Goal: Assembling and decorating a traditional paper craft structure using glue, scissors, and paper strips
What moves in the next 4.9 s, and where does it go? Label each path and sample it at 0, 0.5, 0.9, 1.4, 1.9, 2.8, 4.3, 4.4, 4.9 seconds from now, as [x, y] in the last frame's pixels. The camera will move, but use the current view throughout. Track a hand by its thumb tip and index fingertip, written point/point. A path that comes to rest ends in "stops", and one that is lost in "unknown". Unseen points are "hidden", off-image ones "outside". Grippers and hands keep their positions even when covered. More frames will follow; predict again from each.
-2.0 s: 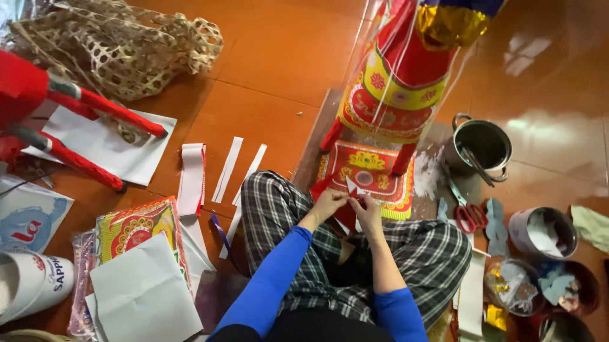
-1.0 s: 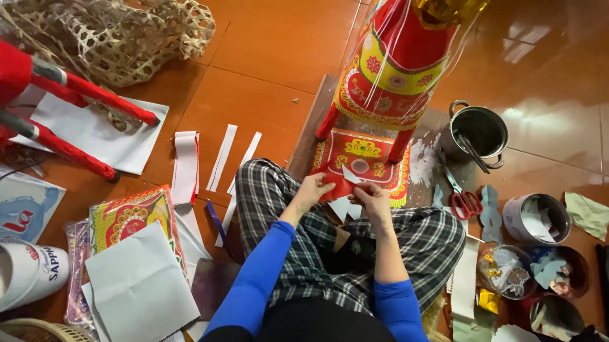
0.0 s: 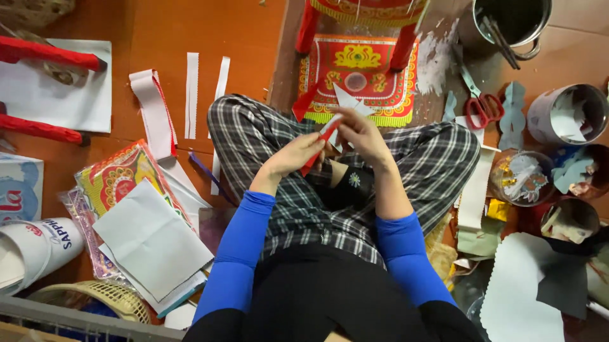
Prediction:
red paper triangle: [319, 147] [329, 136] [332, 133] [326, 141] [327, 156] [325, 98] [347, 110] stops
left hand: [324, 142]/[324, 153] [331, 141]/[329, 152] [331, 141]/[330, 154] [326, 137]/[332, 134] [331, 136]/[330, 135] [319, 107]/[321, 92] [337, 120]/[338, 116] [338, 119]/[341, 119] [338, 111]/[334, 90]
right hand: [339, 127]/[330, 108] [338, 123]/[335, 120] [339, 124]/[340, 126] [326, 126]/[328, 127] [331, 124]/[337, 127] [369, 120]/[372, 121] [340, 118]/[340, 120] [342, 116]/[341, 119] [357, 106]/[346, 102]

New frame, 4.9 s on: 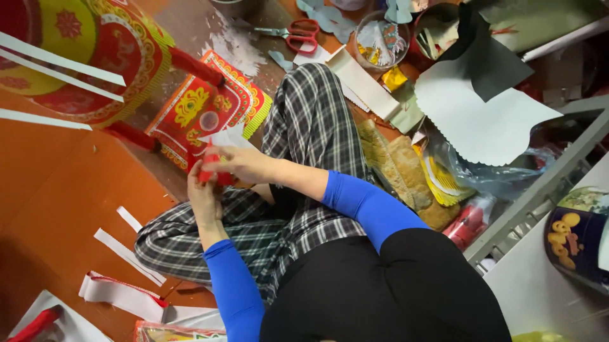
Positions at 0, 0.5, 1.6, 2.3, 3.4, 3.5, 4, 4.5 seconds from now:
red paper triangle: [214, 169] [220, 163] [213, 162] [218, 151] [238, 149] [239, 148] [232, 152] [229, 150]
small pale stapler: hidden hidden hidden hidden [461, 16] [458, 20] [253, 135] [245, 156]
left hand: [214, 173]/[197, 162] [215, 177]/[212, 178] [216, 177]/[207, 163] [217, 168]/[219, 172] [234, 162]/[235, 165] [236, 162]/[236, 165] [230, 164]/[231, 164] [225, 165]/[228, 166]
right hand: [209, 166]/[205, 167] [231, 155]/[227, 152] [232, 180]/[228, 178] [241, 154]/[232, 138] [456, 12]/[467, 14] [457, 12]/[471, 9] [247, 143]/[249, 132] [243, 156]/[241, 153]

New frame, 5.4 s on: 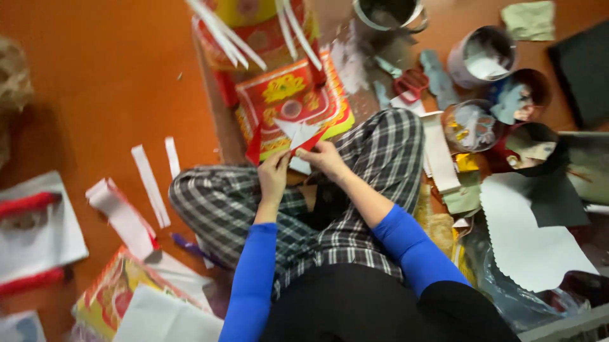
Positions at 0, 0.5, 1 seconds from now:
red paper triangle: [307, 144] [231, 130] [174, 154]
left hand: [289, 155]/[291, 151] [217, 140]/[218, 142] [260, 151]/[243, 147]
right hand: [299, 156]/[300, 151] [316, 141]/[313, 137] [305, 142]/[307, 139]

